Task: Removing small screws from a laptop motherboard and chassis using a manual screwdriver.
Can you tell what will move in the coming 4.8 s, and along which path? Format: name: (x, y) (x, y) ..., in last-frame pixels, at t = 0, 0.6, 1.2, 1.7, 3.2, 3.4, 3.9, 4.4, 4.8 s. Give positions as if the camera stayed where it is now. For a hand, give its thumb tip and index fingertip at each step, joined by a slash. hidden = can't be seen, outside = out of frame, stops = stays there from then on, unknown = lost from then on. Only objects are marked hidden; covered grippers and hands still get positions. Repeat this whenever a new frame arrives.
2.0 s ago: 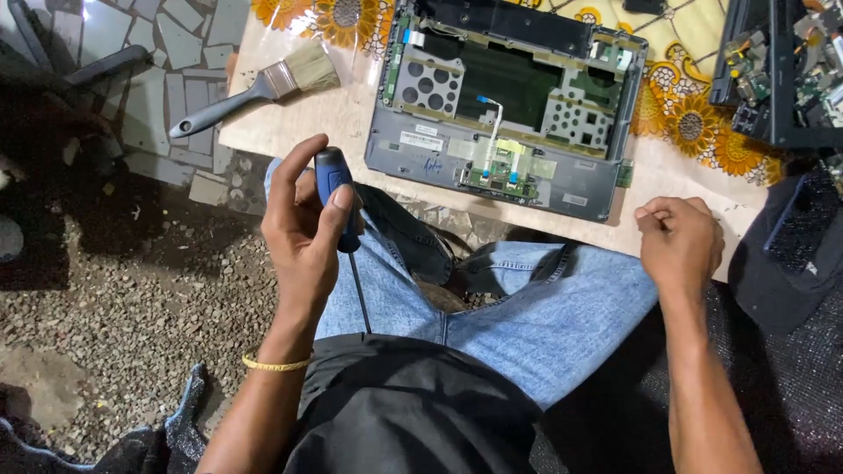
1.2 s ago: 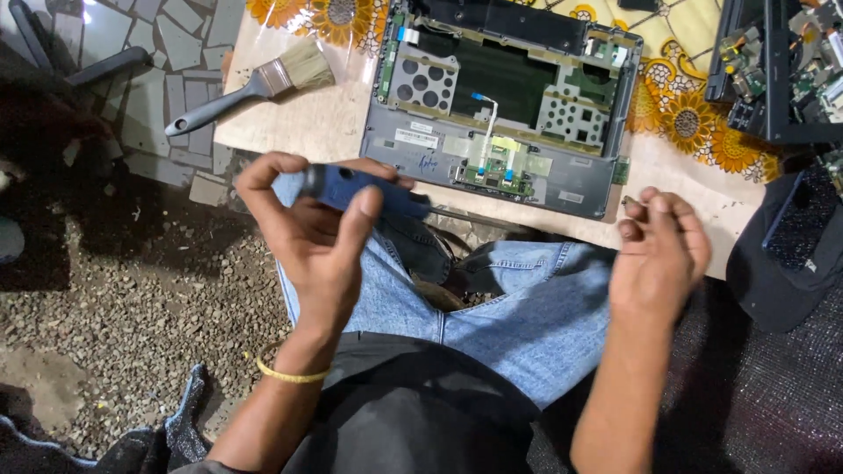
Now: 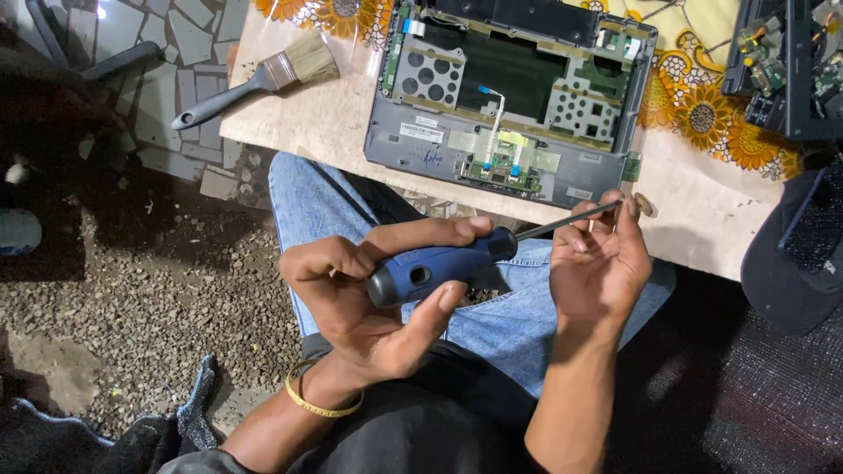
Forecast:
blue-handled screwdriver: (481, 252) (478, 236) (469, 219) (588, 113) (617, 110) (620, 109) (618, 111) (619, 107) (629, 129)
left hand: (457, 289)/(358, 271) (446, 262)/(355, 240) (432, 240)/(349, 218) (617, 151)/(610, 61) (633, 139)/(648, 56) (636, 142)/(654, 53) (632, 146)/(649, 59) (633, 135)/(650, 50) (644, 159)/(667, 90)
right hand: (627, 206)/(629, 198) (627, 211)/(637, 206) (634, 206)/(626, 199) (579, 210)/(603, 210) (544, 200)/(552, 192) (534, 197)/(547, 189) (534, 198)/(545, 191) (536, 195)/(545, 195) (537, 200)/(550, 198)

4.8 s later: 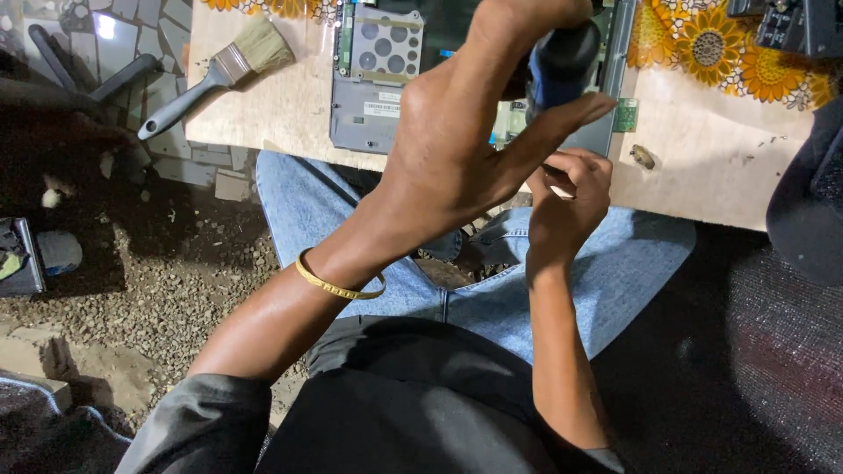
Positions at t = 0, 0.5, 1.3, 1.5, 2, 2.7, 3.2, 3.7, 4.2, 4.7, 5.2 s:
blue-handled screwdriver: (560, 72) (542, 59) (539, 56) (538, 51) (539, 51) (514, 50) (518, 52) (517, 51) (507, 45) (506, 47) (502, 69)
left hand: (601, 105)/(575, 14) (582, 89)/outside (577, 83)/outside (576, 76)/outside (578, 80)/outside (556, 72)/outside (561, 71)/outside (557, 69)/(524, 13) (548, 55)/(512, 11) (539, 44)/(512, 16) (526, 35)/(498, 4)

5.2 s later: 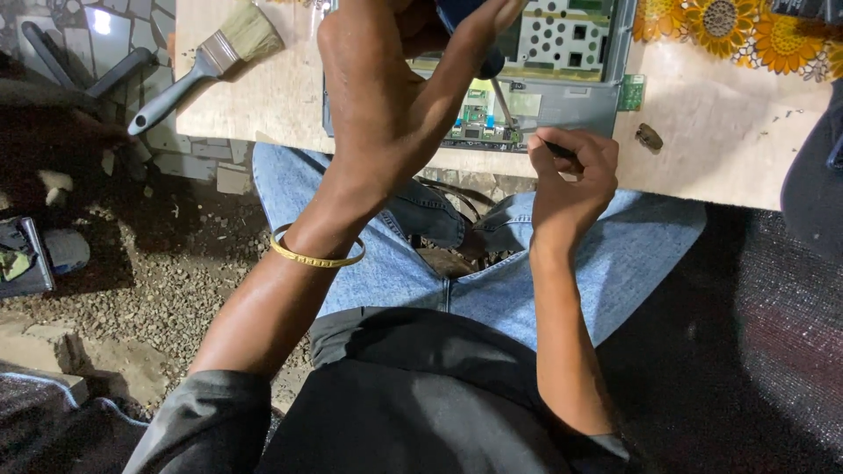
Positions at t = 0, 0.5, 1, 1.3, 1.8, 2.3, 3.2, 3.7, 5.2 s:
blue-handled screwdriver: (485, 53) (495, 51) (501, 61) (495, 58) (492, 57) (480, 53) (508, 54) (511, 57) (527, 31)
left hand: (508, 15)/outside (520, 24)/outside (526, 27)/outside (513, 22)/outside (495, 12)/outside (473, 6)/outside (547, 12)/outside (545, 15)/outside (557, 67)/(546, 6)

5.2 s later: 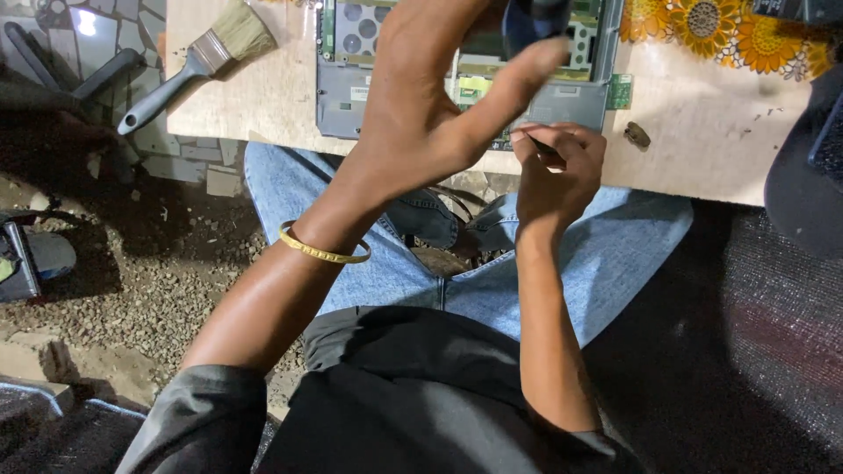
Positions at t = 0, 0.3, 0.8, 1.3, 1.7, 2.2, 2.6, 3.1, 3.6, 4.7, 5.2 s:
blue-handled screwdriver: (532, 29) (553, 23) (591, 50) hidden hidden hidden hidden hidden (557, 105) (353, 292) (362, 286)
left hand: (561, 64)/(551, 5) (576, 54)/outside (550, 72)/outside (658, 96)/(697, 32) (614, 73)/outside (622, 108)/(675, 48) (574, 120)/(678, 7) (643, 102)/(673, 37) (624, 126)/(655, 32) (349, 217)/(362, 211) (355, 222)/(369, 220)
right hand: (515, 138)/(520, 140) (527, 146)/(529, 140) (533, 161)/(544, 142) (544, 96)/(587, 33) (567, 125)/(589, 22) (535, 110)/(583, 42) (567, 126)/(585, 105) (551, 106)/(607, 53) (549, 106)/(572, 68) (669, 155)/(687, 132) (658, 136)/(663, 131)

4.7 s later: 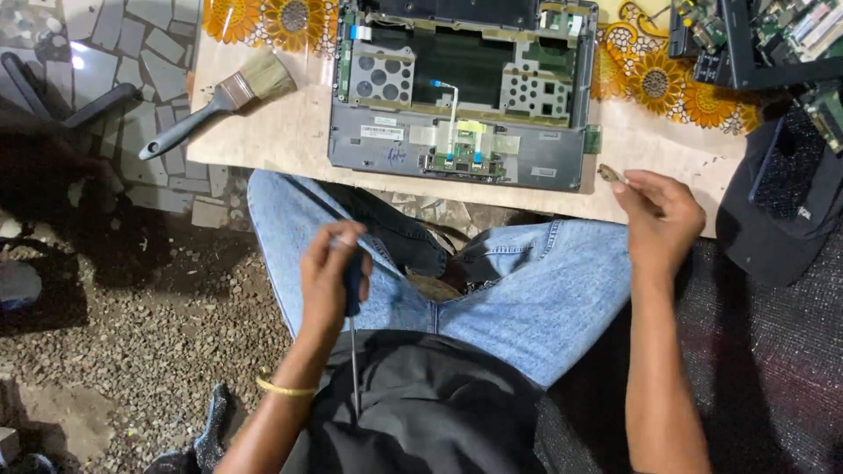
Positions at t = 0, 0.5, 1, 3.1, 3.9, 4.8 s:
blue-handled screwdriver: (353, 305) (353, 304) (353, 303) (371, 364) (403, 330) (536, 84)
left hand: (353, 234)/(364, 230) (349, 242)/(362, 241) (347, 240)/(357, 239) (180, 447)/outside (245, 449)/outside (563, 19)/(552, 75)
right hand: (618, 193)/(631, 176) (610, 177)/(614, 174) (601, 188)/(601, 191) (580, 254)/(553, 269) (530, 251)/(536, 270) (539, 234)/(525, 237)

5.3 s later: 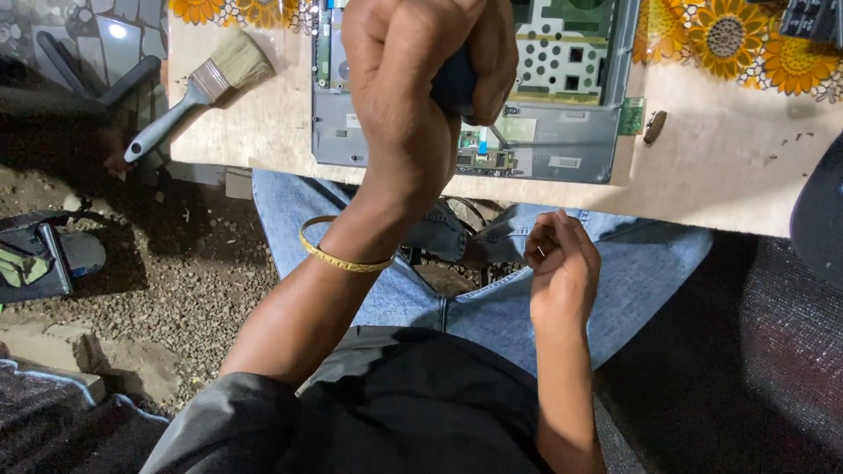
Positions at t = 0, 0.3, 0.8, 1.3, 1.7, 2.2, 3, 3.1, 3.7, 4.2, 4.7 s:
blue-handled screwdriver: (457, 87) (457, 93) (487, 65) (493, 82) (443, 88) (463, 130) (343, 197) (347, 201) (340, 235) (378, 249) (368, 250)
left hand: outside/(479, 71) (465, 7)/(486, 74) (555, 44)/(552, 93) (574, 49)/(546, 110) (528, 51)/(527, 113) (489, 22)/(507, 106) (372, 83)/(386, 107) (365, 94)/(378, 115) (345, 127)/(359, 144) (344, 141)/(357, 155) (348, 152)/(362, 167)
right hand: (563, 218)/(546, 220) (567, 217)/(549, 219) (541, 200)/(537, 204) (525, 158)/(539, 178) (502, 152)/(518, 166) (508, 153)/(522, 147) (590, 177)/(564, 195) (593, 178)/(566, 201) (591, 160)/(561, 205) (567, 167)/(558, 178) (571, 164)/(558, 197)

